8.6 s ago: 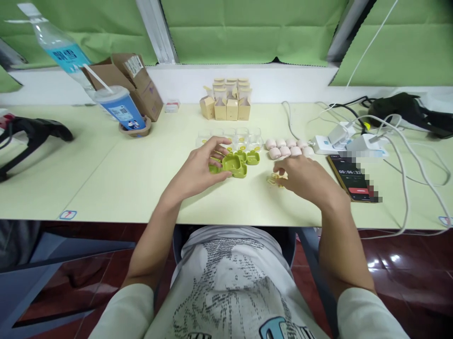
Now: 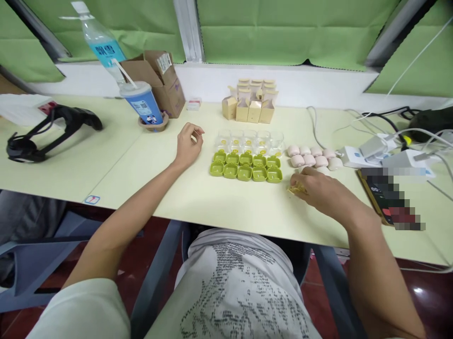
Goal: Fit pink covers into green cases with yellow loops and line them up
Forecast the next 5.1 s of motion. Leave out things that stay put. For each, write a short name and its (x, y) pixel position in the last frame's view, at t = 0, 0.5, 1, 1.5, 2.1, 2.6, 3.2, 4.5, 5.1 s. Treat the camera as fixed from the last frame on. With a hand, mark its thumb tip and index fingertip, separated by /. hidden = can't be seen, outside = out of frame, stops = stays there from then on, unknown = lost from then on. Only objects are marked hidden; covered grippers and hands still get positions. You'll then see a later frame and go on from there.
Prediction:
green plastic case: (219, 159) (219, 159) (219, 159) (219, 159) (219, 159) (219, 159) (201, 158) (259, 177) (263, 167)
yellow loop: hidden hidden (322, 153) (327, 150) (323, 150) (321, 149) (323, 147) hidden (266, 169)
left hand: (199, 138)/(202, 135) (207, 156)/(208, 156) (209, 177)/(213, 173) (214, 168)/(214, 167) (214, 163)/(224, 161) (210, 155)/(219, 156) (201, 171)/(205, 156) (269, 200)/(260, 159) (270, 185)/(252, 151)
right hand: (297, 188)/(293, 187) (306, 186)/(302, 191) (314, 159)/(312, 149) (318, 150)/(319, 140) (313, 151)/(315, 149) (309, 149)/(313, 150) (313, 148)/(319, 144) (265, 174)/(261, 177) (267, 174)/(260, 165)

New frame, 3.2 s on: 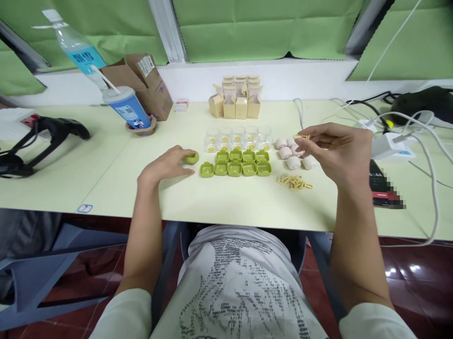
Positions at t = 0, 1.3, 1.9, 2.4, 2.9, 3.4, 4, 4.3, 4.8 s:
green plastic case: (192, 158) (244, 171) (248, 162) (246, 164) (243, 159) (243, 162) (241, 161) (239, 159) (241, 167)
yellow loop: (302, 137) hidden (249, 163) (247, 166) (245, 157) (243, 165) (244, 162) (251, 154) hidden
left hand: (192, 171)/(196, 156) (253, 193)/(241, 154) (252, 178)/(234, 147) (249, 176)/(234, 150) (248, 173)/(229, 144) (246, 174)/(230, 147) (246, 177)/(230, 147) (245, 175)/(226, 144) (250, 184)/(234, 151)
right hand: (293, 139)/(299, 135) (249, 168)/(245, 171) (248, 168)/(243, 160) (244, 169)/(243, 158) (248, 162)/(249, 147) (247, 166)/(245, 165) (253, 160)/(249, 165) (258, 159)/(252, 158) (248, 171)/(243, 175)

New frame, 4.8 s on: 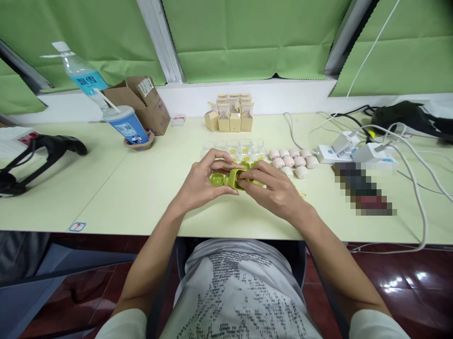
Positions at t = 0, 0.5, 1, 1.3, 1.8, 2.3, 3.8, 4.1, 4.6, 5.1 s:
green plastic case: (236, 179) (238, 179) (238, 178) (240, 174) (246, 178) (246, 179) (206, 169) stops
green plastic case: hidden hidden hidden hidden hidden hidden (203, 182) (203, 182) (203, 183) (218, 171)
yellow loop: hidden hidden hidden (242, 175) (241, 172) (240, 168) (207, 163) stops
yellow loop: hidden hidden hidden hidden hidden hidden hidden hidden (274, 168) (262, 166)
left hand: (246, 196)/(230, 165) (248, 197)/(231, 165) (250, 198)/(230, 165) (248, 192)/(229, 163) (251, 201)/(235, 160) (245, 170)/(237, 174) (207, 163)/(202, 160) (203, 158)/(200, 159) (200, 195)/(203, 188) (223, 180)/(218, 176)
right hand: (243, 183)/(238, 187) (248, 185)/(237, 194) (248, 183)/(237, 189) (246, 175)/(244, 172) (243, 180)/(243, 169) (239, 179)/(246, 171) (286, 162)/(280, 162) (277, 191)/(276, 188) (277, 171)/(272, 172) (262, 173)/(263, 170)

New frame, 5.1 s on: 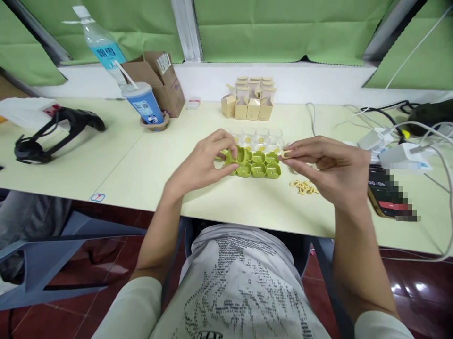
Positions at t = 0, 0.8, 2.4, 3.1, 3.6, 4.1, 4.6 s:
green plastic case: (235, 156) (254, 166) (264, 162) (278, 153) (274, 157) (289, 155) (268, 171)
yellow loop: (285, 153) hidden (264, 161) hidden hidden hidden (263, 162)
left hand: (240, 166)/(234, 161) (263, 180)/(263, 152) (265, 177)/(262, 145) unknown
right hand: (285, 161)/(286, 158) (263, 170)/(253, 179) (270, 168)/(275, 150) (272, 156)/(277, 148) (269, 156)/(273, 149) (280, 158)/(287, 148) (265, 170)/(266, 163)

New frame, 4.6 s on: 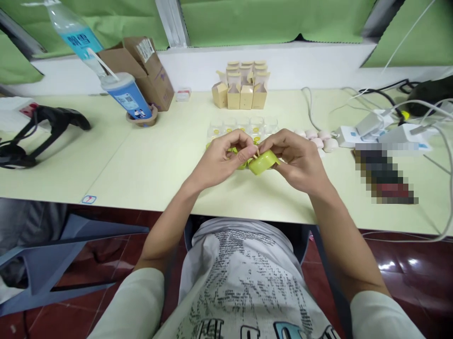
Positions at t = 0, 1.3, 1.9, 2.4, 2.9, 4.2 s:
green plastic case: (263, 162) (212, 158) (212, 158) hidden hidden hidden
green plastic case: (225, 161) (225, 161) (225, 161) (226, 164) (228, 175) (250, 174)
yellow loop: (256, 153) (210, 152) hidden hidden hidden hidden
left hand: (267, 151)/(251, 155) (207, 161)/(209, 144) (215, 152)/(217, 143) (224, 153)/(229, 156) (220, 162)/(225, 165) (249, 182)/(254, 169)
right hand: (259, 161)/(260, 154) (268, 147)/(260, 143) (263, 193)/(253, 200) unknown

